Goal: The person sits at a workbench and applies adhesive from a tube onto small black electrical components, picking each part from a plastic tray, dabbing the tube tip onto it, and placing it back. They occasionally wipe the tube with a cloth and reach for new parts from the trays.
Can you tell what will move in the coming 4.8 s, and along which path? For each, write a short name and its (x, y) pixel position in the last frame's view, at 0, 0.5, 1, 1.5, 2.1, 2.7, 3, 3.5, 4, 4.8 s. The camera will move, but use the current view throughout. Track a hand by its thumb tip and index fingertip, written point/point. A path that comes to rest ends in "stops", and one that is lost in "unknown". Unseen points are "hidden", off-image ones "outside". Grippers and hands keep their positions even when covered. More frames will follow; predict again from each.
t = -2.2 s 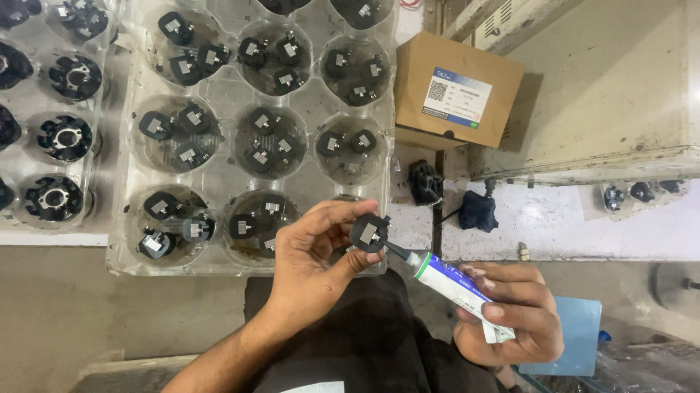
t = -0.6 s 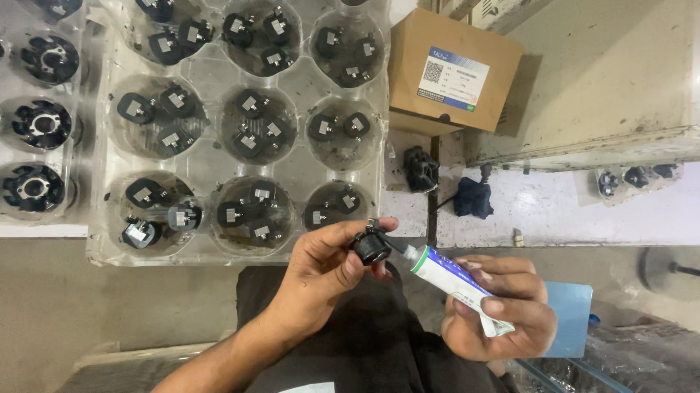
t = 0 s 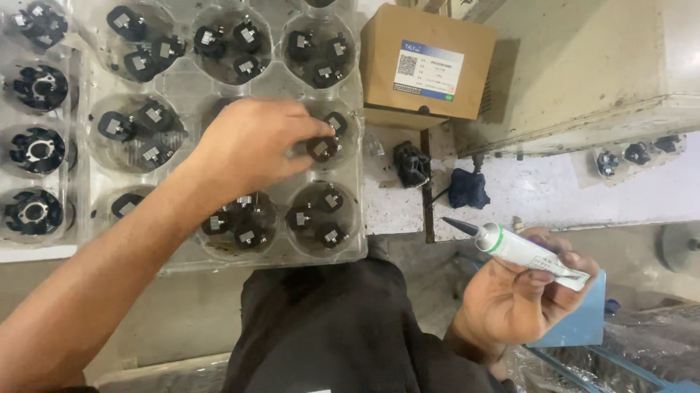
white and blue adhesive tube: (523, 252) (517, 262) (489, 248) (477, 217) (439, 260) (432, 267) (420, 270) (420, 270) (420, 271) (434, 265)
small black coil component: (335, 123) (335, 123) (334, 146) (333, 181) (323, 219) (330, 218) (331, 222) (332, 221) (335, 219) (353, 233)
left hand: (312, 159)/(328, 132) (313, 157)/(336, 142) (335, 131)/(331, 122) (336, 206)/(352, 171) (340, 238)/(325, 199) (337, 235)/(326, 192) (337, 239)/(327, 195) (340, 241)/(330, 196) (344, 241)/(336, 195) (352, 251)/(359, 211)
right hand: (540, 272)/(571, 261) (532, 278)/(550, 267) (510, 263)/(525, 252) (493, 237)/(505, 220) (452, 275)/(489, 265) (445, 281)/(483, 276) (433, 280)/(461, 282) (431, 279)/(458, 283) (429, 280)/(461, 284) (446, 275)/(479, 278)

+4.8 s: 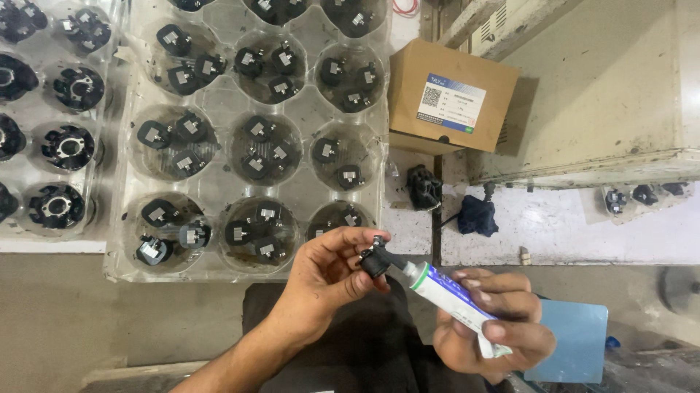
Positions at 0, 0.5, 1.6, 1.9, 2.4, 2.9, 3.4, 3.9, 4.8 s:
white and blue adhesive tube: (453, 299) (450, 295) (560, 279) (596, 269) (535, 231) (531, 237) (502, 236) (494, 234) (494, 234)
small black coil component: (374, 260) (372, 256) (354, 151) (357, 152) (424, 159) (424, 159) hidden hidden hidden
partly filled clear plastic tray: (645, 198) (645, 198) (645, 198) (645, 198) (645, 198) (645, 198) (645, 198) (645, 198) (648, 158)
left hand: (373, 278)/(381, 238) (364, 273)/(380, 237) (362, 163)/(342, 145) (371, 167)/(349, 144) (408, 206)/(392, 197) (451, 228)/(442, 216) (495, 242)/(497, 224) (585, 274)/(578, 260) (627, 236)/(602, 232)
right hand: (465, 310)/(498, 316) (463, 303)/(491, 311) (597, 294)/(606, 286) (635, 281)/(640, 269) (573, 231)/(567, 222) (558, 227)/(557, 226) (520, 222)/(534, 222) outside (646, 235)/(641, 241)

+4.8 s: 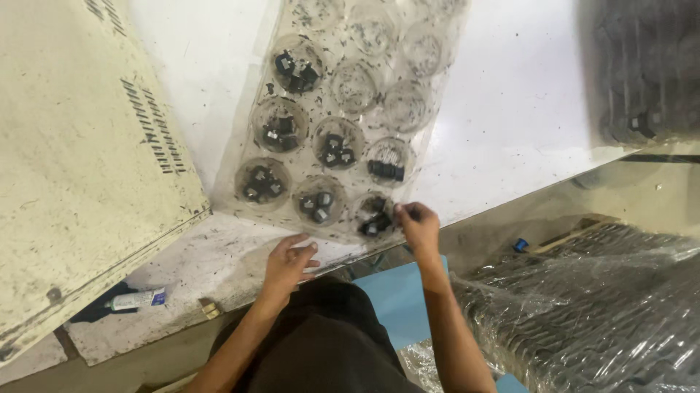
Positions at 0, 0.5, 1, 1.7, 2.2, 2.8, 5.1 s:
white and blue adhesive tube: (138, 299) (138, 299) (138, 299) (138, 299) (138, 299) (138, 299) (147, 315)
partly filled clear plastic tray: (345, 104) (357, 100) (375, 114) outside hidden outside outside
left hand: (320, 238)/(314, 228) (303, 202)/(286, 202) (292, 225)/(271, 209) outside outside outside unknown
right hand: (395, 199)/(395, 207) (419, 57)/(438, 13) (454, 48)/(480, 17) unknown

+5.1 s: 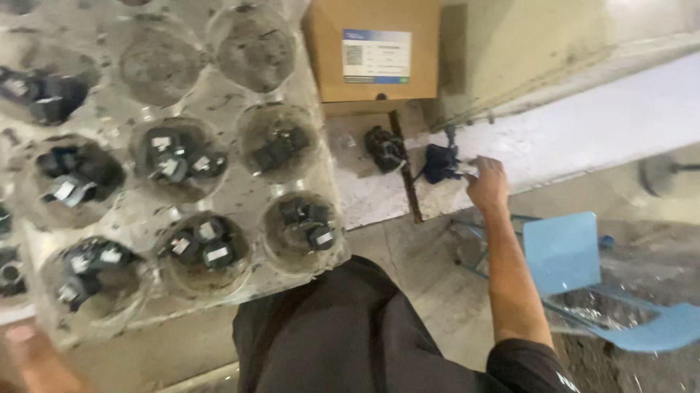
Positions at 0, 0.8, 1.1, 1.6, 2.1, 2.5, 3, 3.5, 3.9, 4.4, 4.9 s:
white and blue adhesive tube: (468, 168) (488, 176) (378, 211) (245, 322) (218, 322) (222, 326) (231, 324) (239, 321) (232, 329) (229, 335) (273, 329)
small black coil component: hidden (121, 252) (92, 277) (62, 312) (48, 308) (66, 301) (76, 295) (92, 309) (98, 323) (86, 330) (110, 272)
right hand: (460, 164)/(466, 150) (485, 189)/(497, 169) (364, 241)/(378, 214) (170, 377)/(206, 359) (145, 358)/(152, 369) (147, 369)/(145, 381) (164, 369)/(149, 382) (149, 374)/(174, 379) (150, 382)/(167, 387) (146, 379)/(165, 388) (187, 390)/(236, 383)

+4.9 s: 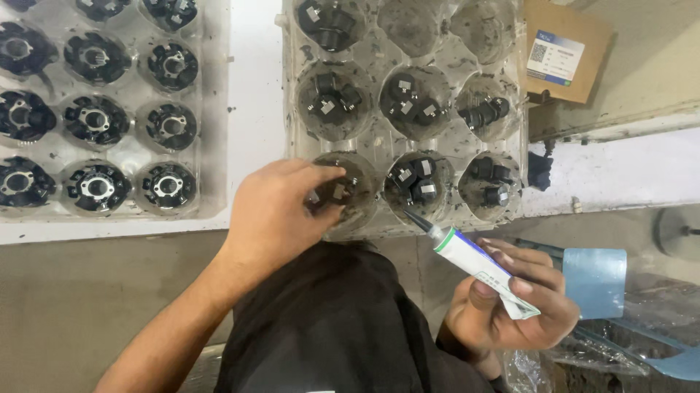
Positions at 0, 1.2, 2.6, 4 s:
white and blue adhesive tube: (477, 264) (467, 245) (436, 280) (449, 276)
small black coil component: (338, 191) (359, 183) stops
small black coil component: (313, 198) (334, 212) (354, 223) (374, 239)
left hand: (332, 207)/(337, 172) (342, 238)/(337, 192) (357, 245)/(356, 196) (369, 255)/(380, 217)
right hand: (490, 278)/(529, 279) (472, 267)/(500, 249) (441, 283)/(472, 292) (461, 282)/(491, 291)

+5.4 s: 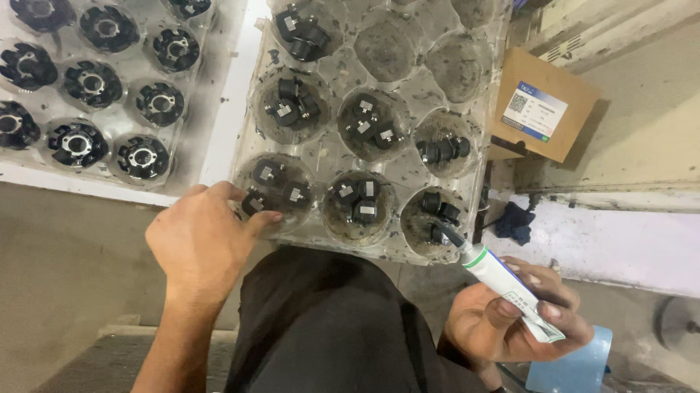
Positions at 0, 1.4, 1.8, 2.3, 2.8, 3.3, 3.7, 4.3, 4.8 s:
white and blue adhesive tube: (503, 284) (465, 290) (451, 295) (453, 290) (454, 282) (456, 276) (446, 279) (493, 278) (494, 281)
small black coil component: (268, 172) (358, 241) (360, 243) (358, 238) (364, 234) (370, 245) (361, 246) (266, 160) (271, 174)
left hand: (274, 213)/(235, 195) (363, 258)/(355, 214) (364, 263)/(362, 215) (367, 260)/(360, 209) (370, 256)/(367, 209) (367, 265)/(375, 222) (353, 264)/(371, 224) (258, 170)/(269, 142) (253, 173)/(280, 151)
right hand: (513, 297)/(554, 304) (468, 295)/(511, 300) (455, 294)/(490, 309) (461, 289)/(488, 305) (466, 280)/(503, 291) (462, 276)/(499, 292) (459, 276)/(492, 293) (502, 291)/(544, 294) (509, 293)/(541, 295)

